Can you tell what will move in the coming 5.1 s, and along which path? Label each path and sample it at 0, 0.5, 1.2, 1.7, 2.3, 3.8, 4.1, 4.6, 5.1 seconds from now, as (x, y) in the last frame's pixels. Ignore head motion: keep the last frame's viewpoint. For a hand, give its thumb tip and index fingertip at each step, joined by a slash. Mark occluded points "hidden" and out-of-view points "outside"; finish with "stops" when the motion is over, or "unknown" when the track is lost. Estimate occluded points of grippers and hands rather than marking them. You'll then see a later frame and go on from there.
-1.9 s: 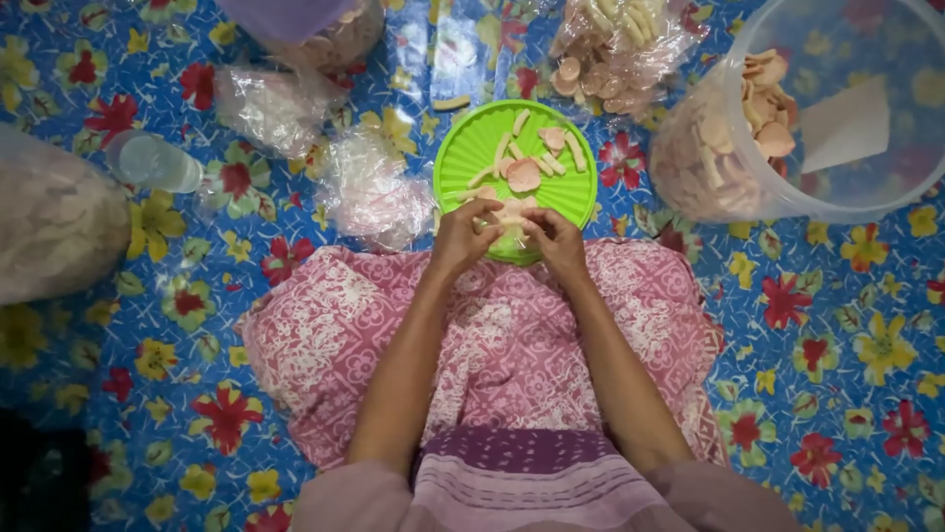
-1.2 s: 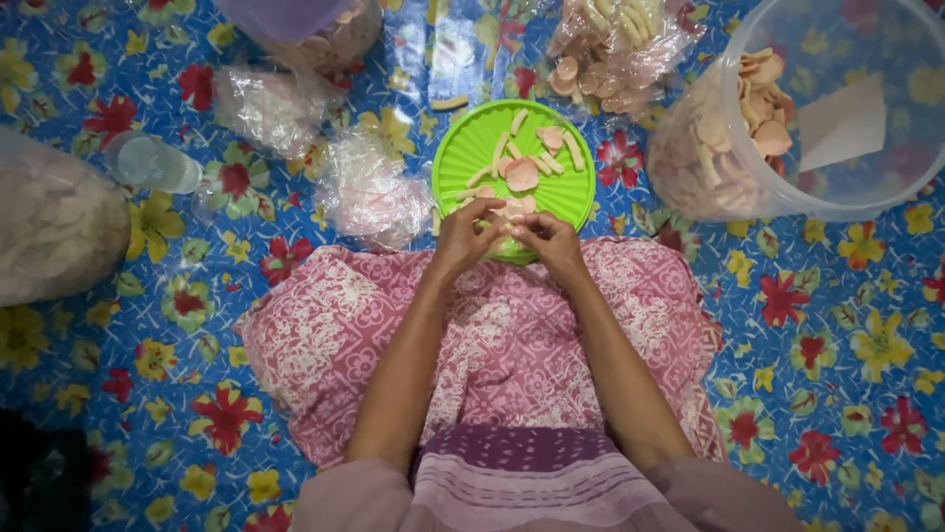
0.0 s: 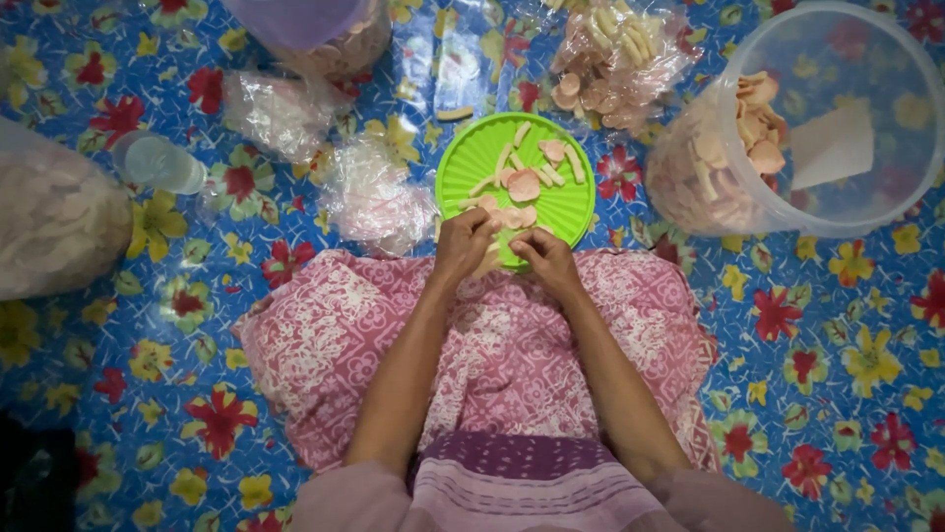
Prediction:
small clear bag of yellow stick crackers: (492, 254) (618, 67) (622, 35) stops
small clear bag for round pink crackers: hidden hidden hidden hidden (376, 196) (389, 185) (488, 212) (496, 236) (509, 254)
left hand: (496, 226)/(495, 231) (473, 212)/(472, 194) (374, 196)/(369, 181) (399, 220)/(394, 212) (397, 216)/(394, 216) (399, 176)/(397, 172) (455, 205)/(448, 204) (468, 222)/(461, 212) (523, 246)/(513, 237)
right hand: (511, 247)/(511, 246) (624, 86)/(634, 82) (540, 235)/(539, 222) (537, 234)/(536, 221) (533, 234)/(532, 222) (533, 236)/(531, 224) (519, 240)/(514, 227) (534, 232)/(531, 231) (516, 252)/(517, 249)

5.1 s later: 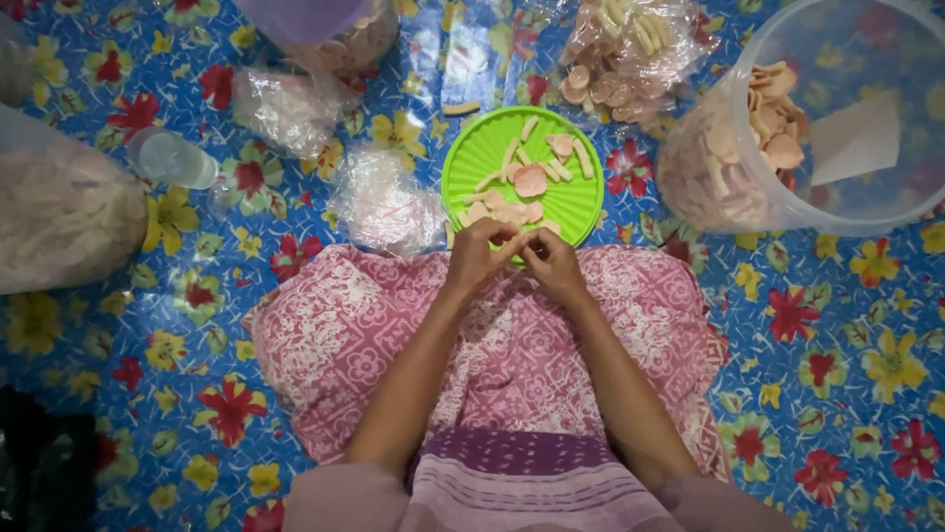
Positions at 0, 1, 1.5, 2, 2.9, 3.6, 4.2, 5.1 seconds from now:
small clear bag for round pink crackers: (512, 251) (510, 232) (508, 223) (496, 219) (507, 238) (511, 235) (514, 237) (515, 243)
left hand: (527, 243)/(517, 234) (503, 237)/(503, 221) (497, 222)/(488, 204) (494, 227)/(485, 204) (502, 247)/(503, 224) (503, 241)/(503, 221) (503, 241)/(509, 222) (518, 252)/(523, 225)
right hand: (520, 249)/(521, 246) (535, 254)/(523, 242) (540, 233)/(535, 218) (517, 222)/(525, 213) (533, 233)/(534, 223) (536, 231)/(535, 221) (535, 231)/(533, 221) (525, 238)/(530, 229)

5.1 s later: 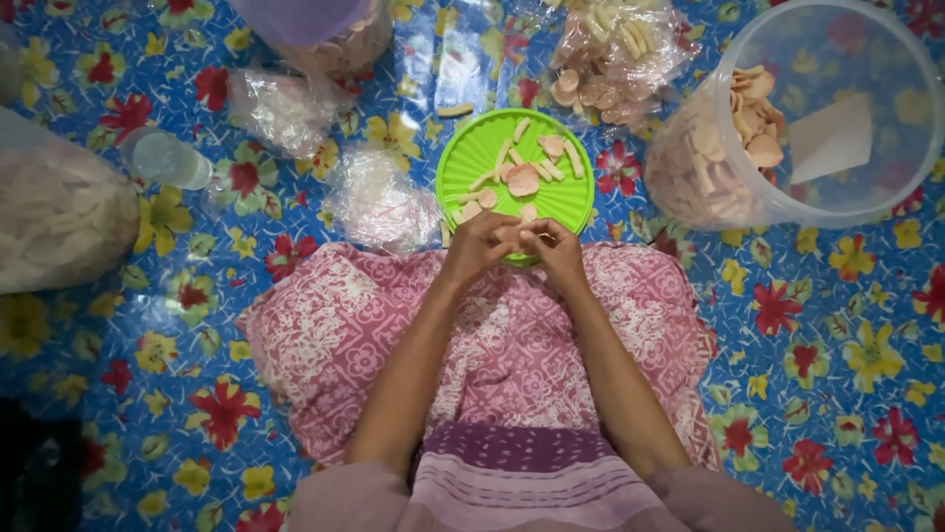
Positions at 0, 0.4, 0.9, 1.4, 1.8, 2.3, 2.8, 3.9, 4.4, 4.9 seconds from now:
small clear bag for round pink crackers: (512, 241) (510, 238) (471, 207) (475, 213) (494, 227) (500, 231) (503, 229) (444, 206) (455, 204) (492, 223)
left hand: (515, 249)/(520, 223) (510, 241)/(514, 219) (464, 205)/(457, 184) (473, 212)/(468, 192) (482, 225)/(481, 206) (489, 234)/(493, 215) (493, 235)/(495, 214) (435, 190)/(416, 166) (446, 196)/(431, 173) (487, 220)/(482, 198)
right hand: (521, 235)/(526, 227) (525, 231)/(529, 229) (500, 226)/(497, 214) (497, 236)/(499, 223) (517, 227)/(518, 222) (525, 227)/(531, 219) (525, 229)/(531, 220) (493, 226)/(490, 215) (479, 226)/(481, 223) (534, 221)/(537, 209)

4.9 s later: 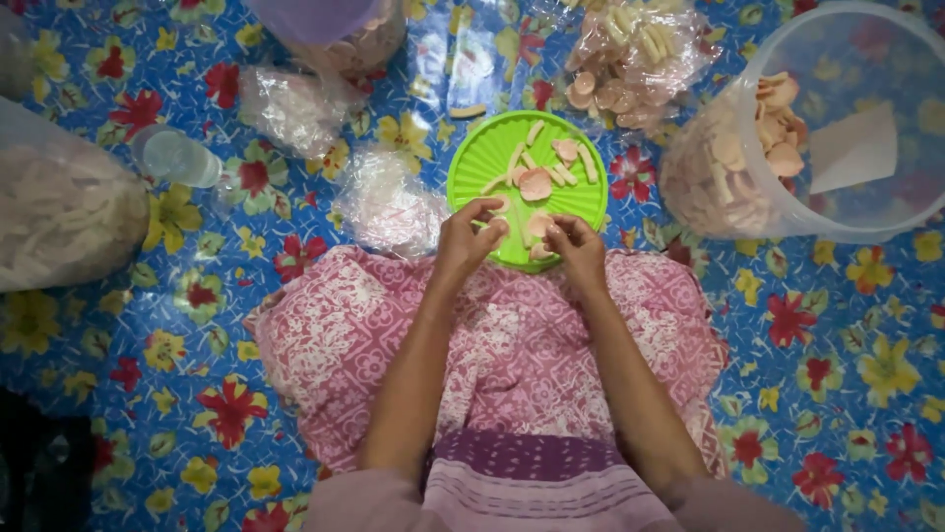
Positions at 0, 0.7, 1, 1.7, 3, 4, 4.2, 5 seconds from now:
small clear bag for round pink crackers: (509, 231) (518, 239) (513, 236) (514, 235) (511, 230) (520, 240) (522, 245) (516, 254)
left hand: (505, 228)/(501, 206) (515, 239)/(514, 218) (507, 231)/(506, 216) (516, 241)/(515, 224) (516, 243)/(515, 215) (527, 255)/(525, 212) (524, 246)/(522, 218) (513, 235)/(515, 230)
right hand: (551, 230)/(554, 218) (538, 240)/(543, 230) (559, 229)/(563, 221) (526, 252)/(532, 241) (535, 233)/(542, 221) (529, 248)/(536, 229) (534, 241)/(539, 230) (527, 243)/(534, 232)

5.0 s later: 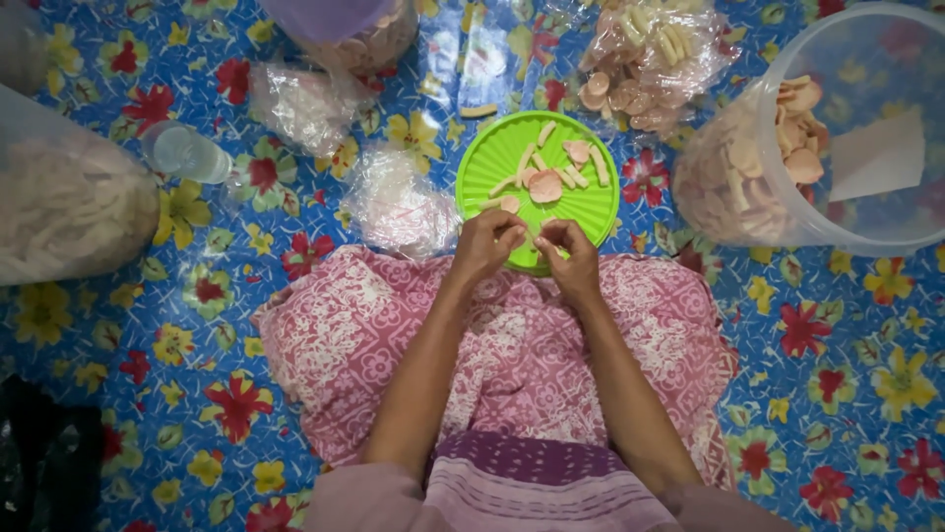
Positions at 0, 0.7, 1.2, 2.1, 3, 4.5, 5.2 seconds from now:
small clear bag for round pink crackers: (524, 251) (509, 259) (559, 149) (637, 15) (637, 15) hidden hidden
small empty clear plastic bag: hidden hidden hidden hidden (379, 169) (408, 210) (490, 213)
left hand: (522, 232)/(524, 227) (521, 229)/(516, 235) (481, 199)/(480, 183) (402, 181)/(399, 165) (387, 168)/(386, 160) (401, 197)/(403, 187) (491, 230)/(486, 214)
right hand: (536, 240)/(543, 229) (530, 247)/(535, 250) (585, 149)/(603, 138) (570, 232)/(569, 219) (564, 236)/(564, 223) (419, 239)/(433, 192) (511, 214)/(508, 215)

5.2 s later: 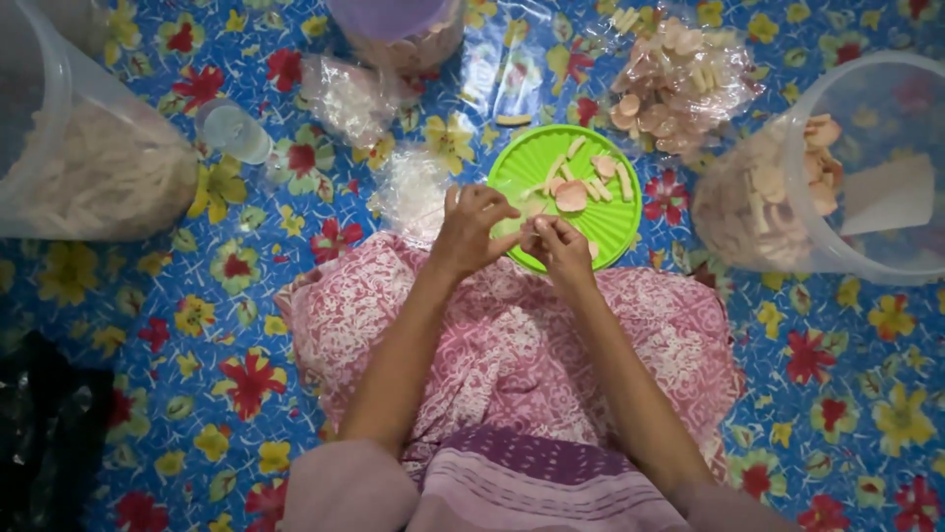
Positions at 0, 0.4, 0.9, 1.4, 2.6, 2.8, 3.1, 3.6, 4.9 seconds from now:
small empty clear plastic bag: (520, 219) (517, 214) (545, 269) (539, 254) (533, 275) (532, 280) (537, 276) (546, 255) (542, 244)
left hand: (521, 235)/(517, 219) (493, 198)/(496, 196) (535, 253)/(529, 200) (518, 237)/(520, 223) (545, 252)/(534, 249) (541, 250)/(533, 255) (544, 253)/(531, 254) (531, 243)/(537, 230) (527, 242)/(531, 218)
right hand: (539, 223)/(536, 223) (562, 233)/(557, 233) (560, 264)/(556, 258) (565, 249)/(562, 247) (544, 261)/(546, 260) (546, 261)/(548, 260) (553, 260)/(551, 261) (564, 265)/(554, 259) (562, 237)/(563, 228)

